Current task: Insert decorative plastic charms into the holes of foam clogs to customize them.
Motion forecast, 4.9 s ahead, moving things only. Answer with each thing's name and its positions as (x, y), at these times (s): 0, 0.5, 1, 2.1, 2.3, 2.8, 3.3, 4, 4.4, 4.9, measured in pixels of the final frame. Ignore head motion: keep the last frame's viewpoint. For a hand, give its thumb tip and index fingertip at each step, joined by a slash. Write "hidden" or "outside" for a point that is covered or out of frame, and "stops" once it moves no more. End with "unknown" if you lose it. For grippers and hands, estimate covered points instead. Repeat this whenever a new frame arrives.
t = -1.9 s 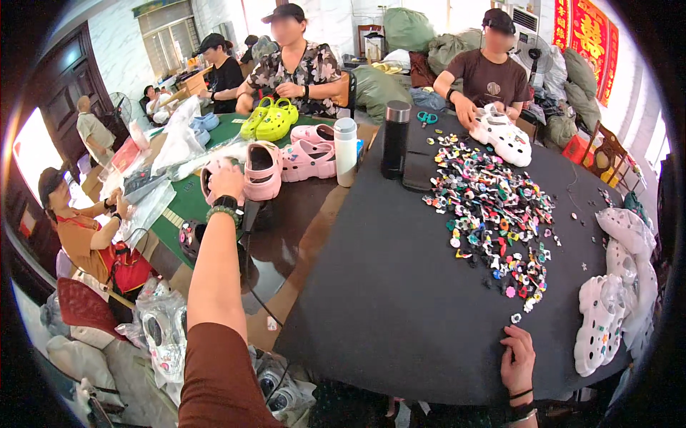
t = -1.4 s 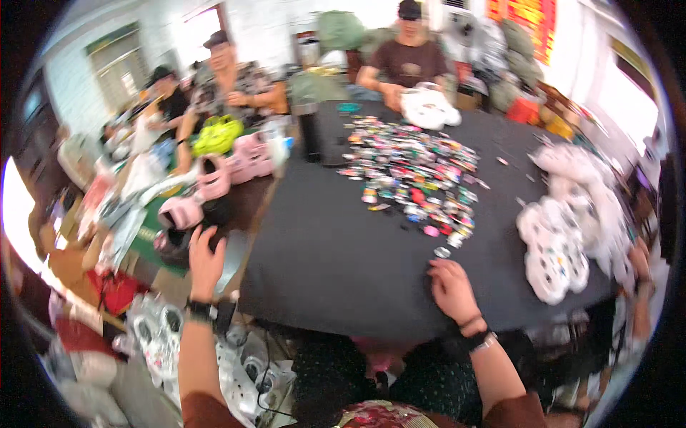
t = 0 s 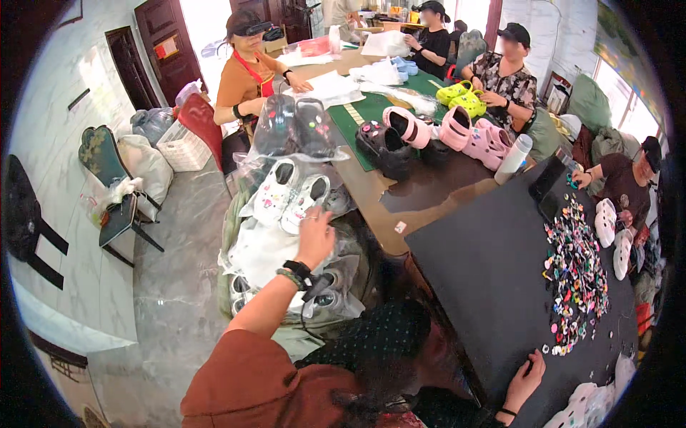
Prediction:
black clog with snowflake charm: (277, 128) (281, 157) (294, 158) (491, 187) (509, 263) (509, 270) (513, 270) (502, 263) (508, 282) (544, 301)
black clog with green and red charms: (315, 128) (315, 164) (324, 168) (428, 236) (470, 310) (472, 308) (481, 309) (468, 302) (464, 332) (494, 347)
translucent plastic shoe bag: (295, 131) (301, 159) (312, 161) (475, 223) (499, 291) (506, 297) (508, 294) (501, 289) (505, 310) (476, 277)
left hand: (332, 230)/(332, 215) (280, 185)/(289, 190) (276, 184)/(287, 182) (363, 171)/(381, 170) (442, 208)/(456, 214) (453, 243)/(449, 226) (443, 257)/(438, 246) (442, 249)/(441, 251) (443, 254)/(451, 266) (417, 210)/(421, 211)
right hand: (529, 361)/(535, 352) (526, 374)/(530, 369) (525, 370)/(529, 365) (525, 366)/(529, 362) (523, 364)/(528, 358) (526, 354)/(530, 349) (525, 333)/(548, 310) (507, 306)/(520, 295) (520, 338)/(528, 329) (545, 359)/(559, 346)

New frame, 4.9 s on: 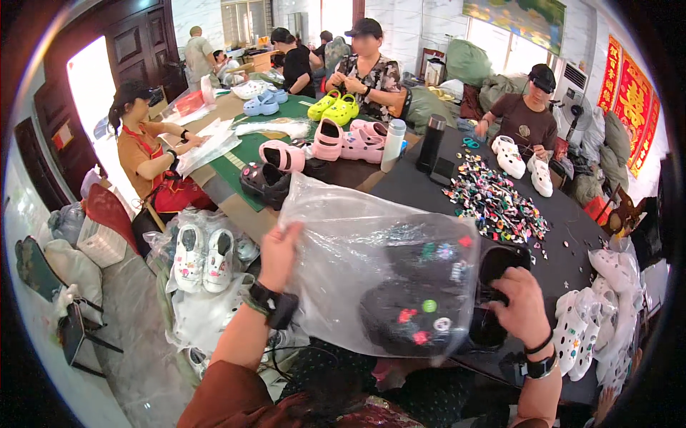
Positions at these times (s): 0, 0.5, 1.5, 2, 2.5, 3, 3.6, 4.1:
black clog with snowflake charm: (456, 259) (482, 253) (471, 266) (473, 278) stops
black clog with green and red charms: (429, 319) (444, 289) (421, 283) stops
translucent plastic shoe bag: (375, 267) (302, 264) (275, 258) (276, 271) (284, 272) (297, 291) (321, 301) (274, 139)
left hand: (303, 230)/(309, 229) (237, 234)/(241, 232) (208, 241)/(215, 231) (204, 241)/(211, 231) (302, 339)/(304, 321) (312, 319)/(310, 292) (324, 317)/(329, 296) (276, 177)/(281, 166)
right hand: (491, 305)/(498, 288) (494, 305)/(507, 296) (469, 300)/(480, 292) (353, 332)/(353, 288) (321, 329)/(315, 314) (337, 344)/(348, 296) (360, 336)/(364, 311) (459, 312)/(458, 306)

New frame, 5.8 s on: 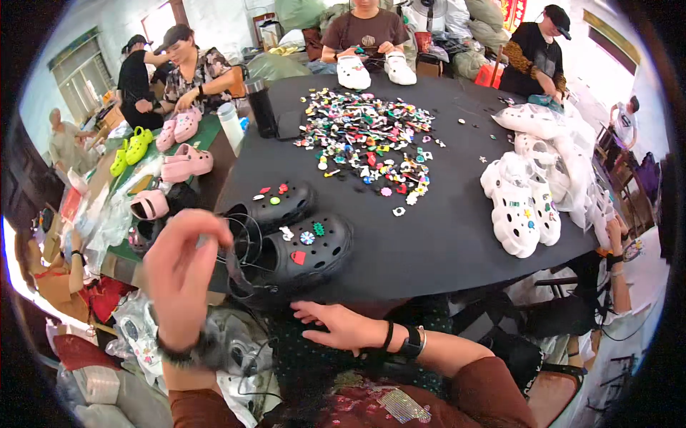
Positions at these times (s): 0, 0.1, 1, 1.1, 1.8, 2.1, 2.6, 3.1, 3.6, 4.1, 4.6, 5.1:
small black charm: hidden hidden (377, 189) (364, 188) (363, 181) (338, 222) (324, 240) (325, 247) (323, 251) (326, 256) stops
left hand: (212, 244)/(220, 222) (209, 322)/(215, 299) (228, 402)/(206, 362) (251, 374)/(237, 334) (286, 240)/(300, 249) (300, 245)/(312, 240) (300, 248)/(312, 240) (301, 253)/(311, 242) (301, 259)/(309, 250) (303, 268)/(309, 257) stops
right hand: (306, 336)/(298, 298) (307, 334)/(299, 310) (388, 196)/(389, 189) (382, 194)/(385, 187) (362, 185)/(364, 180) (345, 221)/(342, 214) (329, 243)/(330, 237) (330, 247)/(322, 206) (328, 255)/(306, 205) (330, 257)/(304, 201) (333, 258)/(302, 205) (332, 256)/(314, 219)

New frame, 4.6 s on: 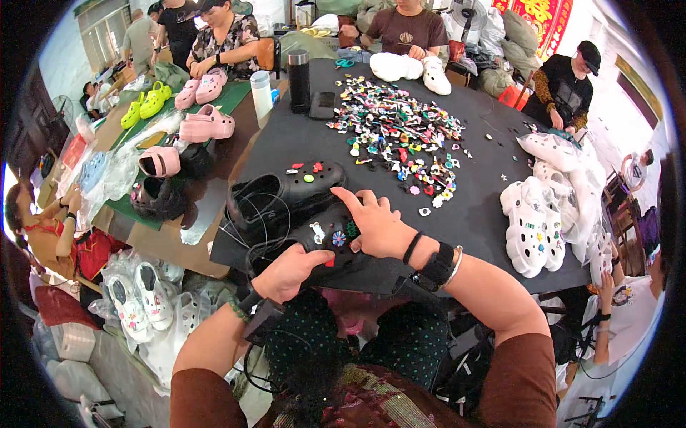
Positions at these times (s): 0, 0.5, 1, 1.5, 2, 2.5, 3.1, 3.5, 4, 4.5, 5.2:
small black charm: (353, 246) (357, 247) (357, 246) (361, 250) (355, 240) (350, 247) (350, 243) (364, 235) hidden hidden hidden
left hand: (332, 256)/(336, 246) (335, 253)/(340, 247) (336, 252)/(343, 244) (334, 249)/(342, 239) (334, 247)/(341, 238) (332, 254)/(336, 243) (330, 247)/(336, 238) (331, 246)/(335, 233) (330, 246)/(332, 232) (325, 243)/(324, 241) (262, 237)/(254, 216)
right hand: (358, 249)/(337, 191) (361, 247)/(351, 207) (362, 244)/(365, 237) (365, 252)/(368, 245) (362, 245)/(366, 233) (357, 248)/(342, 191) (354, 246)/(347, 204) (369, 233)/(373, 225) (486, 251)/(476, 211) (598, 390)/(597, 380) (598, 360)/(586, 353)

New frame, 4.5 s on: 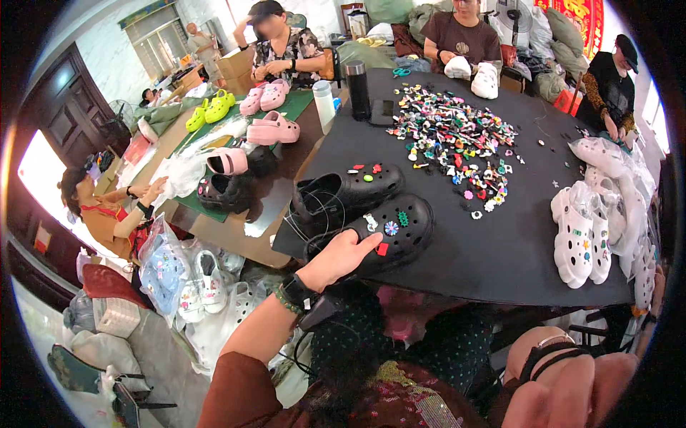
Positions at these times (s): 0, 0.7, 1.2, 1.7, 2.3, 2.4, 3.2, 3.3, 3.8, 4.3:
black clog with snowflake charm: (377, 235) (373, 240) (371, 236) (374, 242) (284, 175) (270, 161) (246, 135) (240, 135) (252, 127) (252, 127)
black clog with green and red charms: (348, 193) (348, 193) (350, 189) (343, 197) (249, 162) (240, 148) (222, 139) (214, 140) (276, 91) (276, 91)
left hand: (379, 237)/(379, 236) (322, 226)/(316, 208) (329, 234)/(320, 204) (330, 244)/(321, 232) (252, 200)/(243, 195) (240, 182)/(231, 180) (237, 123)/(231, 124) (240, 129)/(226, 128) (341, 229)/(334, 207) (348, 231)/(345, 217)

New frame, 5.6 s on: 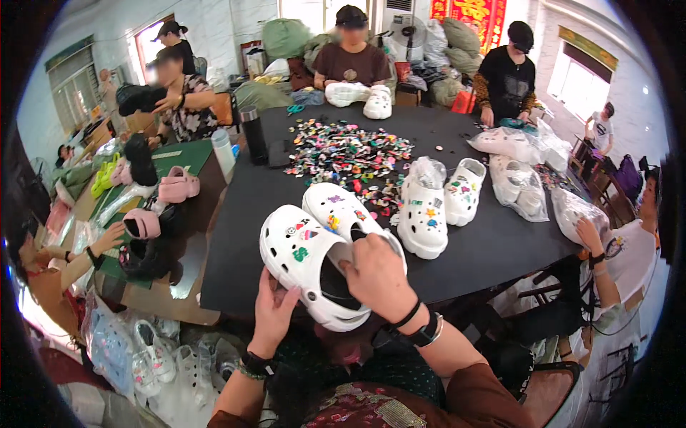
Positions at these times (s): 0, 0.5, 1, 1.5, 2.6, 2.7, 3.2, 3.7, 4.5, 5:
white clog with purple bear charm: (348, 219) (330, 248) (313, 257) (273, 272) (280, 270) (284, 269) (279, 273) (275, 278) stops
white clog with blue flower charm: (309, 262) (271, 269) (262, 246) (258, 229) (252, 232) stops
small dark plastic charm: hidden hidden hidden hidden (383, 201) (389, 196) (297, 245) (271, 257) (276, 263) (274, 256)
left hand: (295, 289)/(274, 261) (247, 271)/(243, 257) (287, 270)/(269, 263) (232, 253)/(235, 237) (265, 239)/(266, 257) (272, 236)/(266, 255) (271, 247)/(274, 249) (268, 252)/(274, 251) (268, 257)/(277, 264) (270, 251)/(266, 257)
right hand: (348, 263)/(359, 255) (315, 304)/(313, 273) (286, 314)/(276, 277) (395, 247)/(393, 232) (384, 210)/(389, 200) (386, 200)/(390, 194) (304, 249)/(302, 241) (278, 262)/(280, 258) (280, 270)/(274, 243) (275, 262)/(279, 245)

